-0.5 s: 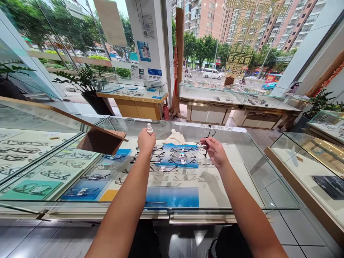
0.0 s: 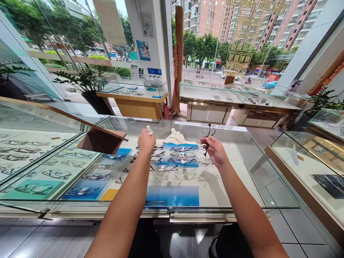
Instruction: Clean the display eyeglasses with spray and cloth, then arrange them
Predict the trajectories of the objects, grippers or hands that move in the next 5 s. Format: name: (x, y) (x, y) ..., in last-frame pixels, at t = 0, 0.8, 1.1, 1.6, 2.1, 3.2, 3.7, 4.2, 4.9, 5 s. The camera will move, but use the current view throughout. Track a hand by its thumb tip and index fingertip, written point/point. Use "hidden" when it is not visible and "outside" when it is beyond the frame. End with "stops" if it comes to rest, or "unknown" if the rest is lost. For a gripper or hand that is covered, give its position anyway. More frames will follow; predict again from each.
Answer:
black-framed eyeglasses: (206, 140) (207, 140) (206, 140) (206, 140) (207, 140) (199, 144) stops
beige cleaning cloth: (176, 137) (176, 137) (177, 136) (173, 128) (203, 124) (199, 139) (200, 140) (198, 139) (200, 132) (200, 132)
left hand: (154, 136)/(150, 132) (176, 137)/(174, 142) (176, 137)/(173, 141) (172, 125)/(169, 119) (184, 129)/(184, 116) (195, 136)/(195, 134) (196, 137)/(194, 135) (196, 139)/(189, 139) (196, 139)/(199, 137) (197, 140)/(199, 136)
right hand: (206, 139)/(204, 141) (207, 139)/(205, 141) (206, 139)/(205, 141) (206, 139)/(205, 141) (208, 138)/(206, 141) (198, 144)/(197, 147) (197, 145)/(196, 149) stops

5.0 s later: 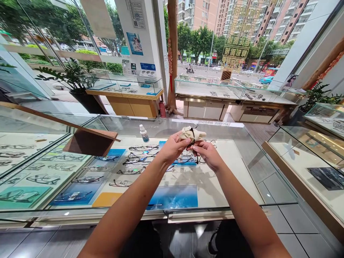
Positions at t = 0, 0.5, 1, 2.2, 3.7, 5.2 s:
black-framed eyeglasses: (194, 144) (194, 144) (192, 147) (195, 144) (195, 145) (210, 136)
beige cleaning cloth: (192, 135) (192, 137) (189, 139) (190, 137) (192, 138) (199, 146)
left hand: (193, 140)/(195, 135) (189, 134)/(191, 137) (190, 135)/(188, 140) (191, 138)/(191, 137) (195, 143)/(190, 140) (192, 135)/(198, 138)
right hand: (193, 147)/(190, 149) (193, 146)/(190, 148) (190, 150)/(187, 151) (194, 147)/(192, 149) (193, 148)/(191, 149) (211, 135)/(208, 136)

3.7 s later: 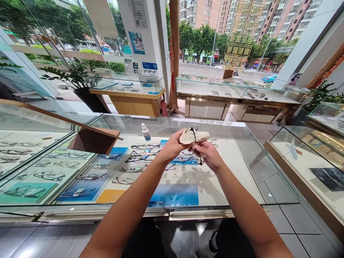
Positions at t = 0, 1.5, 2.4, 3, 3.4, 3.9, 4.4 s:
black-framed eyeglasses: (196, 144) (211, 134) (208, 133) (208, 135) (208, 136) (199, 134) (204, 135)
beige cleaning cloth: (193, 137) (200, 144) (202, 149) (203, 149) (202, 150) (196, 146) (199, 146)
left hand: (196, 142)/(192, 138) (194, 134)/(199, 137) (203, 143)/(198, 143) (205, 145)/(202, 145) (206, 147)/(207, 140) (199, 138)/(201, 138) (201, 140)/(201, 142)
right hand: (194, 146)/(193, 148) (212, 134)/(210, 135) (207, 135)/(205, 137) (208, 135)/(207, 137) (207, 135)/(205, 136) (197, 145)/(197, 136) (200, 140)/(202, 137)

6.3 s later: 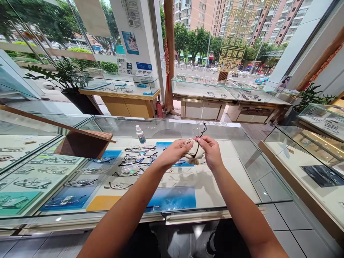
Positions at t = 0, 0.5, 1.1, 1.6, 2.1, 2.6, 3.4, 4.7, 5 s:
black-framed eyeglasses: (198, 140) (197, 139) (196, 138) (216, 132) (217, 132) (213, 132) (199, 137) (189, 140) (190, 141)
beige cleaning cloth: (193, 152) (192, 152) (194, 149) (186, 142) (203, 187) stops
left hand: (196, 145)/(200, 147) (195, 145)/(197, 149) (197, 146)/(199, 146) (179, 128)/(182, 134) (207, 173)/(200, 180) (209, 167)/(207, 163) (188, 143)/(195, 133) (178, 134)/(178, 127) (178, 134)/(180, 132)
right hand: (198, 139)/(197, 141) (198, 139)/(196, 140) (197, 139)/(195, 140) (218, 131)/(216, 131) (220, 130)/(218, 131) (215, 134)/(213, 136) (204, 136)/(202, 137) (194, 143)/(193, 147) (193, 144)/(192, 147)

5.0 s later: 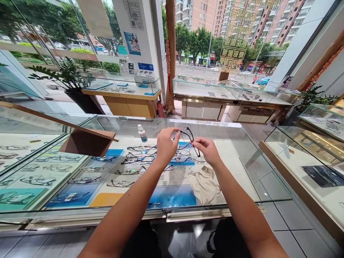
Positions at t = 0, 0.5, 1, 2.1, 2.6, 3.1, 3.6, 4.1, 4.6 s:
black-framed eyeglasses: (190, 140) (194, 139) (196, 138) (196, 140) (209, 147) (209, 146) (205, 143) (203, 133) (188, 134)
left hand: (179, 133)/(181, 131) (189, 139)/(192, 138) (192, 140)/(192, 142) (196, 141)/(193, 144) (207, 147)/(206, 148) (206, 149)/(204, 150) (204, 144)/(202, 144) (206, 133)/(202, 135) (187, 134)/(187, 135)
right hand: (194, 143)/(193, 146) (196, 140)/(195, 142) (197, 139)/(196, 141) (223, 127)/(228, 140) (230, 125)/(232, 139) (226, 126)/(229, 139) (224, 126)/(227, 139) (224, 126)/(227, 139) (201, 136)/(202, 141)

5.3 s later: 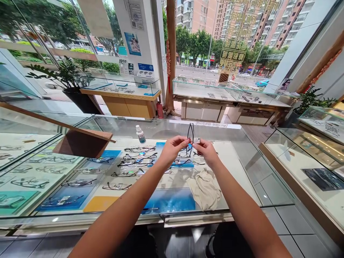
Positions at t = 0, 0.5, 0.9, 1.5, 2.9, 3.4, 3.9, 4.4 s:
black-framed eyeglasses: (190, 140) (187, 137) (187, 138) (188, 140) (181, 133) (190, 141) (194, 142) (194, 142)
small white price tag: (197, 140) (201, 136) (210, 128) (210, 125) (193, 109) (212, 123) (217, 128) (216, 129)
left hand: (190, 141)/(189, 141) (186, 138)/(185, 140) (185, 139)/(184, 140) (188, 141)/(187, 142) (180, 133)/(178, 134) (191, 143)/(189, 144) stops
right hand: (193, 145)/(193, 146) (198, 140)/(199, 143) (212, 133)/(211, 133) (199, 141)/(195, 139) (203, 139)/(198, 141) (192, 145)/(188, 142) (193, 145)/(191, 146) (190, 148)/(187, 145)

